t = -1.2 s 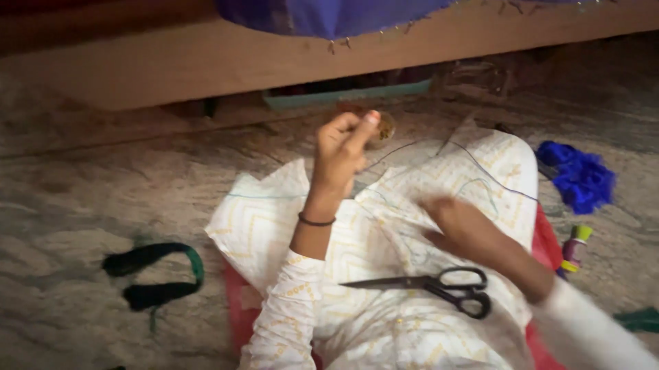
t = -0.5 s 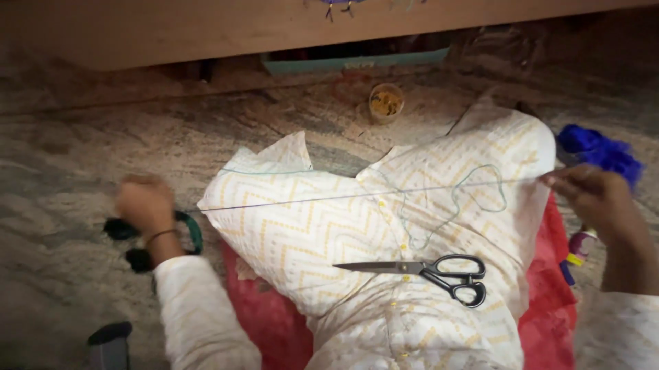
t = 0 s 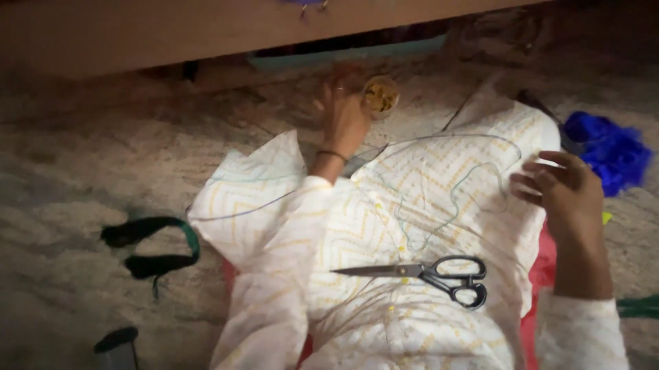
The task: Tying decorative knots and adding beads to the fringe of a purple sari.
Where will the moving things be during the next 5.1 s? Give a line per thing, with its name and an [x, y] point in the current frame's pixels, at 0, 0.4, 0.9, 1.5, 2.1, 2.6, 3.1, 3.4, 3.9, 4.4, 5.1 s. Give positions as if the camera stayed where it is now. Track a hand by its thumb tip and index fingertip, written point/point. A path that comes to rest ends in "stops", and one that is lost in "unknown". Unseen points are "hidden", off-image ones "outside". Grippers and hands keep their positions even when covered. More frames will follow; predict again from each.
purple sari: [311, 3] [311, 3] [311, 3] [311, 3] [311, 3] [311, 3] outside outside outside outside outside
purple thread: [376, 156] [392, 151] [372, 159] [260, 201] [252, 203] [333, 149] [309, 159] [309, 163] [307, 164] [303, 167] [368, 31]
sewing needle: hidden [518, 167] [526, 162] [376, 116] [350, 115] [336, 65] [317, 47] [313, 48] [312, 49] [312, 45] hidden
small gold bead: hidden hidden hidden [370, 101] [350, 108] [338, 73] hidden hidden hidden hidden hidden
left hand: [369, 102]/[365, 99] [383, 91]/[363, 69] [369, 91]/[372, 82] [354, 103]/[370, 95] [336, 108]/[354, 104] [289, 43]/[275, 15] [292, 38]/[299, 31] [287, 37]/[296, 28] [286, 38]/[296, 30] [290, 41]/[301, 27] [322, 71]/[335, 60]
right hand: [545, 173]/[546, 156] [519, 174]/[509, 165] [509, 155]/[512, 149] [384, 125]/[386, 119] [360, 131]/[360, 121] [344, 81]/[342, 70] [327, 58]/[327, 55] [321, 57]/[320, 49] [317, 57]/[316, 47] [319, 52]/[317, 45] [584, 62]/[590, 62]

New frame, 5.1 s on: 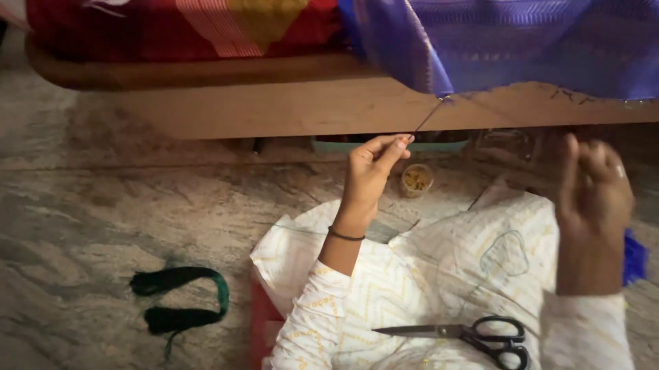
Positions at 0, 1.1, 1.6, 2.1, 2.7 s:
purple sari: [494, 44] [496, 31] [492, 37] [472, 49] [472, 49]
purple thread: [429, 115] [496, 188] [485, 215] [395, 119] [395, 119]
sewing needle: hidden hidden hidden [401, 158] [387, 159]
left hand: [402, 140]/[410, 133] [404, 111]/[410, 114] [385, 128]/[388, 123] [385, 169]/[380, 166] [382, 175]/[377, 172]

